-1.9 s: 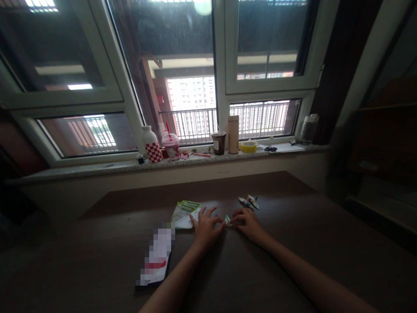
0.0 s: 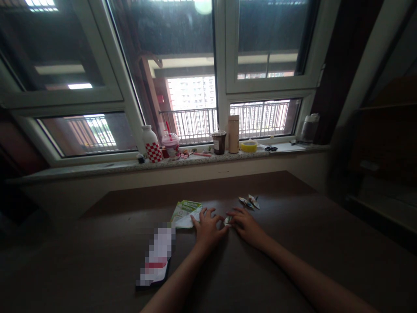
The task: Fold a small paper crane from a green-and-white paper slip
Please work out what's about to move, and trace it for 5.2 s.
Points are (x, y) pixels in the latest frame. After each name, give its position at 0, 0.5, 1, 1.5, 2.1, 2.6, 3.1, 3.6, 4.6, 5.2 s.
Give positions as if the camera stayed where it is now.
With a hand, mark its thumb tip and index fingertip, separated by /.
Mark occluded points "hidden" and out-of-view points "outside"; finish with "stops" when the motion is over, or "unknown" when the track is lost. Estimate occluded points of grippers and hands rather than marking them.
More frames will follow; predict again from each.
left hand: (227, 227)/(224, 221) (222, 222)/(222, 220) (220, 221)/(222, 221) (223, 222)/(223, 218) stops
right hand: (233, 225)/(228, 227) (234, 222)/(228, 224) (232, 227)/(227, 229) (230, 226)/(226, 224) (230, 225)/(227, 218) (230, 225)/(227, 219) (230, 225)/(227, 218) (230, 223)/(229, 218) (235, 224)/(229, 225) (234, 224)/(230, 226)

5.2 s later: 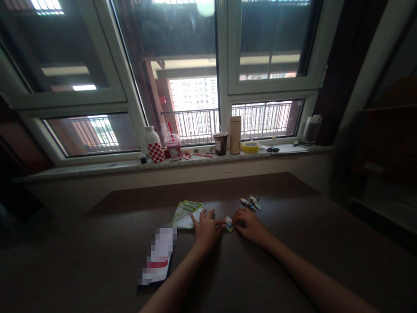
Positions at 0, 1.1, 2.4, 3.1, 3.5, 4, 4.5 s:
right hand: (235, 225)/(231, 227) (234, 220)/(233, 222) (234, 223)/(233, 221) (231, 222)/(228, 219) stops

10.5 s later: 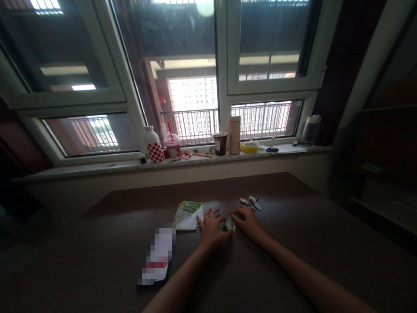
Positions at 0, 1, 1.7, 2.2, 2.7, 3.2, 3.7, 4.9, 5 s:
left hand: (232, 232)/(227, 222) (232, 232)/(228, 223) (230, 229)/(225, 220) (225, 220)/(226, 219) (225, 219)/(225, 218) (224, 218)/(225, 217) (223, 217)/(223, 215) (222, 224)/(223, 223) (222, 224)/(223, 223)
right hand: (232, 216)/(232, 216) (232, 214)/(231, 214) (232, 217)/(232, 218) (229, 221)/(229, 221) (228, 221)/(227, 220) (230, 224)/(229, 224) (233, 219)/(233, 220) (229, 232)/(231, 222) (229, 234)/(231, 222)

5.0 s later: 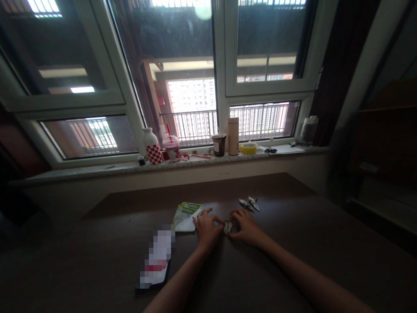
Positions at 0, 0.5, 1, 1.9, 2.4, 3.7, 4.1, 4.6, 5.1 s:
right hand: (229, 235)/(230, 223) (232, 223)/(230, 223) (234, 218)/(233, 219) (232, 222)/(230, 221) (231, 223)/(229, 222) (225, 228)/(230, 223) (225, 227)/(229, 222) (227, 234)/(230, 223) (229, 240)/(230, 224)

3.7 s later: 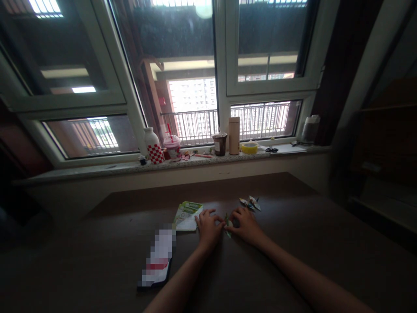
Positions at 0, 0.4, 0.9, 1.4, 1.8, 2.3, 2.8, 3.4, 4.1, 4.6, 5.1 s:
small green-and-white folded paper: (227, 226) (227, 226) (228, 225) (228, 226) (231, 227) (233, 231) (232, 228) (230, 229) (231, 231) stops
right hand: (226, 227)/(231, 222) (226, 227)/(230, 222) (228, 233)/(231, 222) (230, 239)/(231, 223) (231, 219)/(229, 215) (232, 218)/(230, 218) (231, 217)/(232, 219) (229, 220)/(230, 222) (229, 221)/(230, 222) (231, 219)/(230, 219) (231, 218)/(230, 217)

